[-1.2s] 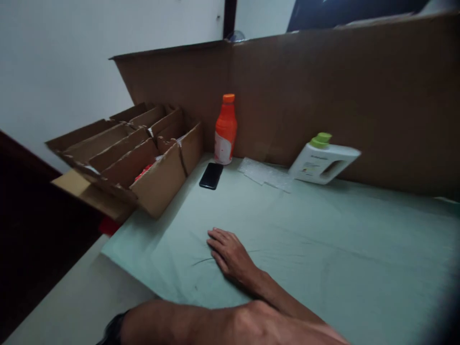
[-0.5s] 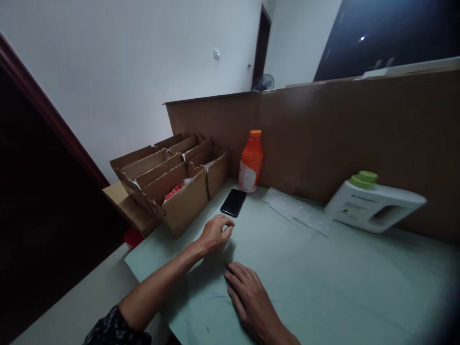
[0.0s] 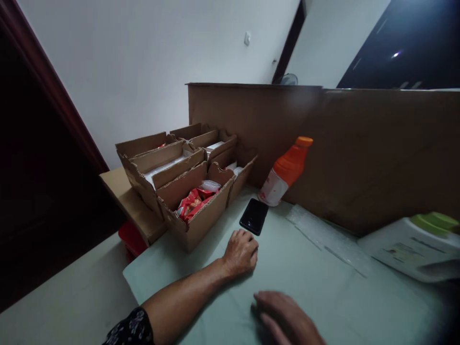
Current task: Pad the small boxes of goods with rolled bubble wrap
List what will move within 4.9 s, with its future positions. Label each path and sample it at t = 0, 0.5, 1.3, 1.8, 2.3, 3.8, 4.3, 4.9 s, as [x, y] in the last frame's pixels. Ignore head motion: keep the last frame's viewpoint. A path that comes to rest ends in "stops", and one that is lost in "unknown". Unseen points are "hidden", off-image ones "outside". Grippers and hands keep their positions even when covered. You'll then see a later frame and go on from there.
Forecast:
clear bubble wrap sheet: [210, 186] [251, 197] [334, 218] [330, 220] hidden hidden hidden hidden
clear bubble wrap sheet: [234, 169] [234, 169] [234, 169] [234, 169] hidden [339, 235] hidden hidden

